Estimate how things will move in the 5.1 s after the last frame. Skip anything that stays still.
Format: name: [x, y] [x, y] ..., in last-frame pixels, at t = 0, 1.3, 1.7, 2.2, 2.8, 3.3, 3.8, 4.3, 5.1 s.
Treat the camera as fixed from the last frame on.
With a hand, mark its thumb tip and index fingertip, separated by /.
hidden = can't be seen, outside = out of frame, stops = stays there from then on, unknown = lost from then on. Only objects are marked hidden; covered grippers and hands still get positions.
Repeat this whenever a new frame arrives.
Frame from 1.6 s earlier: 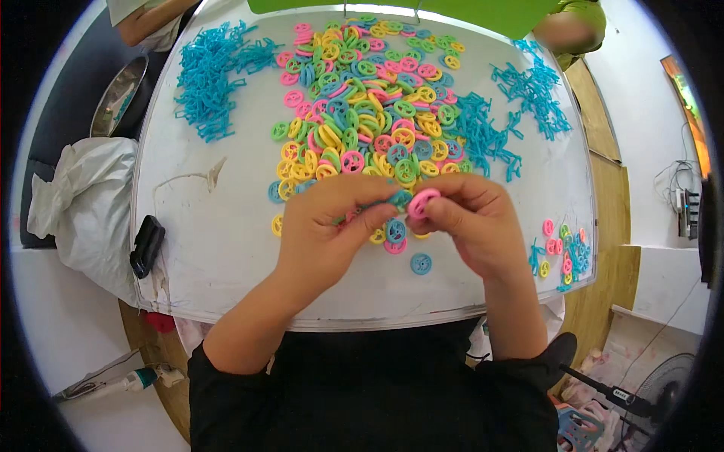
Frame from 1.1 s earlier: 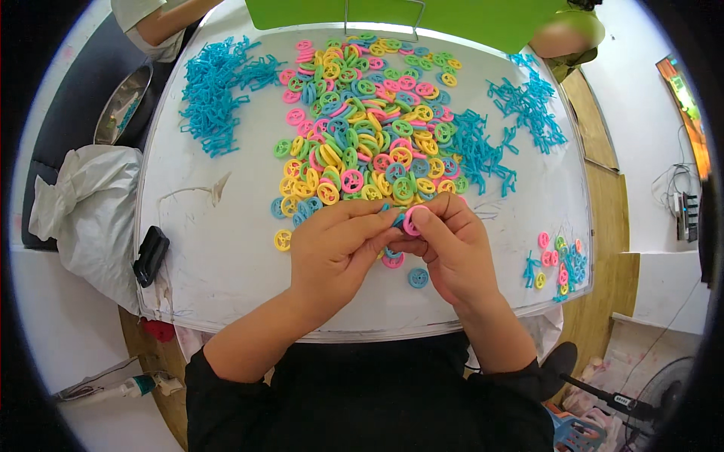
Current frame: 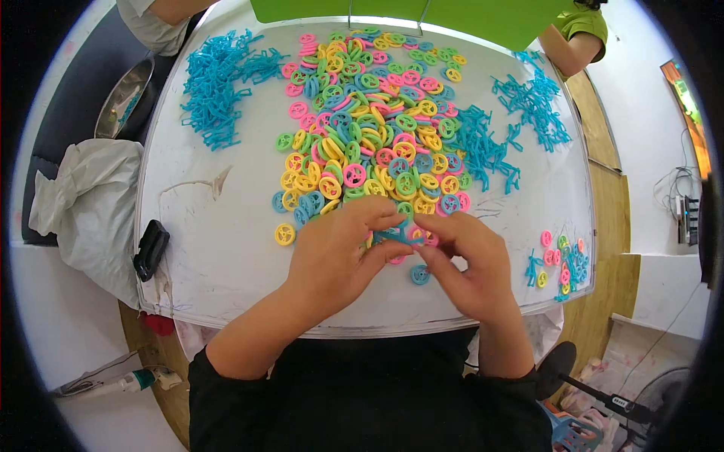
blue plastic toy bike frame: [393, 235] [350, 199] [362, 203] [378, 208] [383, 212] [410, 248] [409, 249] [410, 246] [415, 254]
pink toy wheel: [422, 235] [375, 216] [387, 216] [398, 223] [404, 227] [429, 267] [429, 271] [421, 263] [407, 272]
pink toy wheel: [396, 259] [396, 259] [398, 279] [407, 271] [398, 277] [429, 225] [425, 231] [429, 238] [430, 251]
left hand: [402, 247]/[393, 208] [338, 186]/[340, 166] [351, 193]/[351, 171] [364, 201]/[362, 180] [374, 208]/[370, 186] [406, 239]/[406, 223] [405, 237]/[406, 226] [401, 243]/[405, 230] [406, 256]/[407, 246]
right hand: [427, 245]/[421, 217] [441, 262]/[443, 255] [401, 298]/[404, 282] [403, 298]/[401, 277] [414, 280]/[408, 267] [434, 212]/[423, 210] [436, 219]/[434, 223] [431, 219]/[435, 222] [432, 237]/[432, 217]

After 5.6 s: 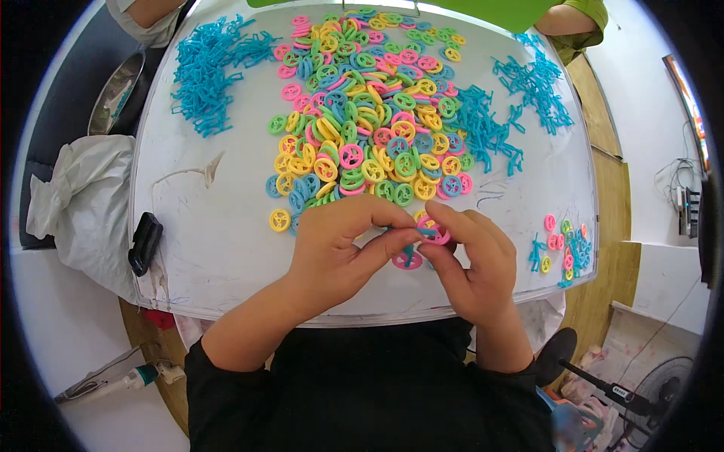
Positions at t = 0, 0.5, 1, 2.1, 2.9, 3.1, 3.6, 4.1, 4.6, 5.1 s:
blue plastic toy bike frame: [413, 238] [440, 283] hidden hidden hidden hidden hidden hidden hidden hidden
pink toy wheel: [433, 231] [466, 276] hidden hidden hidden hidden hidden hidden hidden hidden
blue plastic toy bike frame: hidden hidden hidden [415, 262] [405, 215] [410, 218] [416, 216] [401, 226] [433, 251] [393, 214]
yellow toy wheel: hidden hidden hidden hidden [431, 224] [449, 216] [435, 213] [430, 223] [458, 244] [416, 230]
left hand: [408, 240]/[408, 224] [431, 293]/[443, 259] [388, 237]/[401, 232] [410, 280]/[423, 245] [398, 228]/[403, 207] [403, 233]/[408, 211] [405, 235]/[416, 214] [413, 241]/[409, 201] [426, 277]/[439, 253] [385, 213]/[390, 193]
right hand: [428, 244]/[431, 201] [473, 282]/[464, 264] [535, 323]/[541, 315] [431, 278]/[433, 252] [436, 228]/[440, 214] [451, 220]/[448, 207] [445, 203]/[435, 207] [436, 241]/[435, 199] [460, 232]/[449, 226] [432, 219]/[435, 199]

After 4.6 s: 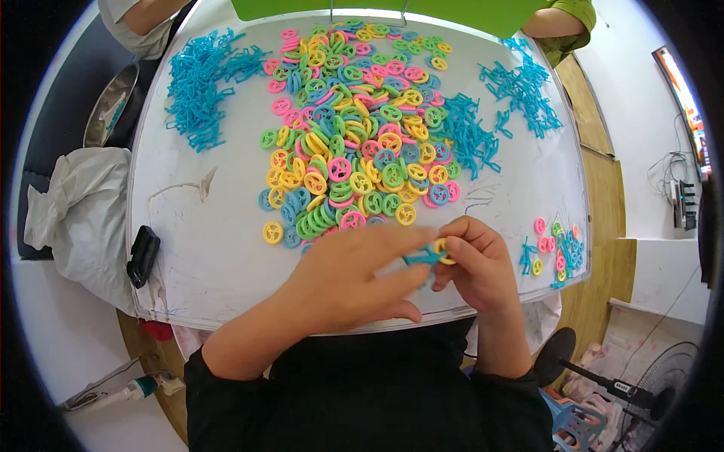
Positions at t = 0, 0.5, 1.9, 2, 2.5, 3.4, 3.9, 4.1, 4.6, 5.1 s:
blue plastic toy bike frame: [422, 259] [380, 225] [401, 235] [401, 235] [391, 234] [400, 247] [509, 317] hidden hidden hidden
yellow toy wheel: [446, 251] [403, 239] [408, 249] [408, 249] hidden hidden hidden hidden hidden hidden
yellow toy wheel: [405, 214] [405, 214] [420, 224] [421, 224] [419, 234] [426, 242] [534, 313] hidden hidden hidden
left hand: [414, 284]/[425, 260] [372, 224]/[377, 204] [387, 248]/[392, 237] [386, 249]/[391, 238] [394, 241]/[394, 225] [398, 253]/[398, 239] [399, 263]/[406, 244] [361, 226]/[371, 213] [363, 229]/[371, 220] [366, 223]/[375, 214]
right hand: [447, 239]/[436, 234] [420, 227]/[423, 207] [424, 219]/[421, 218] [425, 218]/[421, 218] [425, 225]/[420, 215] [420, 254]/[427, 222] [529, 315]/[528, 302] [527, 339]/[529, 328] [519, 213]/[523, 201] [518, 200]/[519, 190]

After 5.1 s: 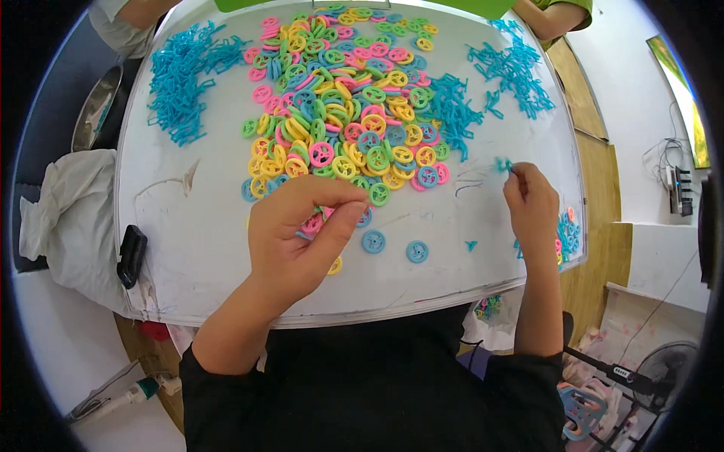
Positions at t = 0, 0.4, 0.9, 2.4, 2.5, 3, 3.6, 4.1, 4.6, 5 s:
blue plastic toy bike frame: [503, 166] [387, 247] [378, 229] [381, 233] [381, 236] [377, 234] [391, 232] [351, 189] [379, 214] [384, 209]
blue toy wheel: [417, 251] [419, 253] [421, 256] [406, 222] [406, 224] [399, 213] [374, 244] [344, 230] [362, 250] [366, 251]
blue toy wheel: [373, 242] hidden hidden hidden hidden hidden hidden [373, 242] [417, 216] [410, 208]
left hand: [348, 210]/[356, 200] [392, 253]/[401, 229] [376, 231]/[381, 212] [387, 238]/[382, 225] [388, 239]/[382, 226] [382, 227]/[374, 219] [395, 235]/[379, 198] [346, 204]/[341, 174] [378, 227]/[381, 202] [377, 229]/[385, 209]
right hand: [510, 183]/[510, 172] [413, 251]/[408, 231] [421, 260]/[418, 236] [406, 239]/[410, 201] [405, 243]/[409, 203] [411, 240]/[413, 202] [404, 265]/[402, 248] [383, 249]/[383, 225] [421, 218]/[415, 197] [417, 195]/[411, 197]

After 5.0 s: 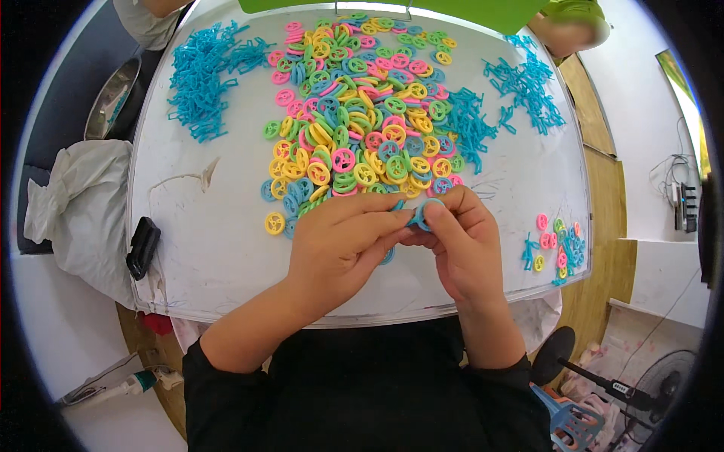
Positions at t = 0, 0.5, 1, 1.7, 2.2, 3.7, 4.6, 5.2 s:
blue plastic toy bike frame: [403, 215] [411, 228] [409, 227] [404, 236] [405, 247] hidden hidden hidden
blue toy wheel: [385, 254] hidden hidden [386, 266] [390, 279] hidden hidden hidden
blue toy wheel: [428, 215] [432, 229] [430, 233] [426, 239] [432, 246] hidden hidden hidden
left hand: [395, 234]/[405, 214] [397, 243]/[401, 228] [401, 248]/[404, 236] [403, 250]/[401, 229] [412, 265]/[411, 234] [377, 218]/[381, 206] stops
right hand: [435, 203]/[429, 205] [437, 223]/[433, 219] [431, 225]/[425, 206] [427, 252]/[422, 217] [424, 267]/[426, 227] [498, 142]/[494, 126] [494, 205]/[489, 196] [506, 194]/[499, 180]

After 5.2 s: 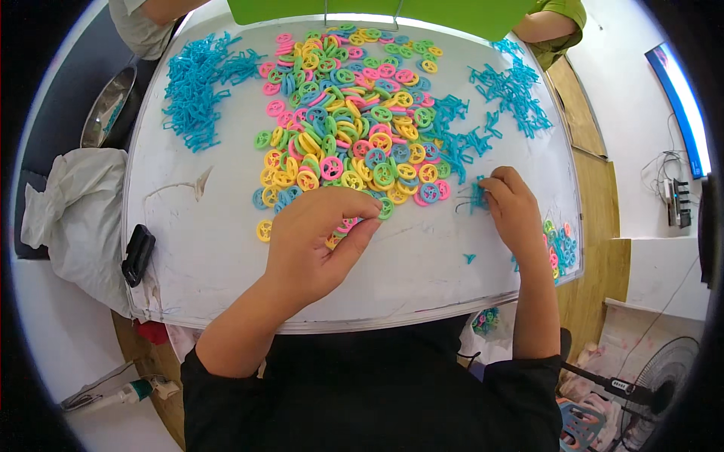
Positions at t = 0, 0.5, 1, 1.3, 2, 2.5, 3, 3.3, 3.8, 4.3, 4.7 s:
blue plastic toy bike frame: [477, 195] [405, 260] [369, 214] [351, 195] [395, 222] [382, 232] [389, 239] [402, 249] [400, 258] [370, 215] [393, 240]
green toy wheel: [384, 208] [384, 208] [384, 208] [380, 202] [416, 221] [409, 225] [413, 237] [424, 241] [415, 265] [389, 231] [400, 262]
left hand: [369, 223]/[369, 213] [406, 270]/[407, 236] [368, 240]/[370, 213] [354, 211]/[350, 187] [387, 237]/[393, 216] [390, 244]/[389, 209] [396, 256]/[393, 221] [405, 269]/[410, 231] [371, 252]/[387, 237] [353, 206]/[358, 183] [386, 232]/[392, 217]
right hand: [494, 197]/[486, 184] [434, 258]/[432, 248] [409, 222]/[404, 200] [391, 218]/[386, 195] [422, 212]/[416, 213] [416, 229]/[413, 200] [417, 248]/[407, 219] [431, 231]/[419, 220] [408, 226]/[403, 214] [408, 214]/[395, 196] [441, 221]/[434, 210]

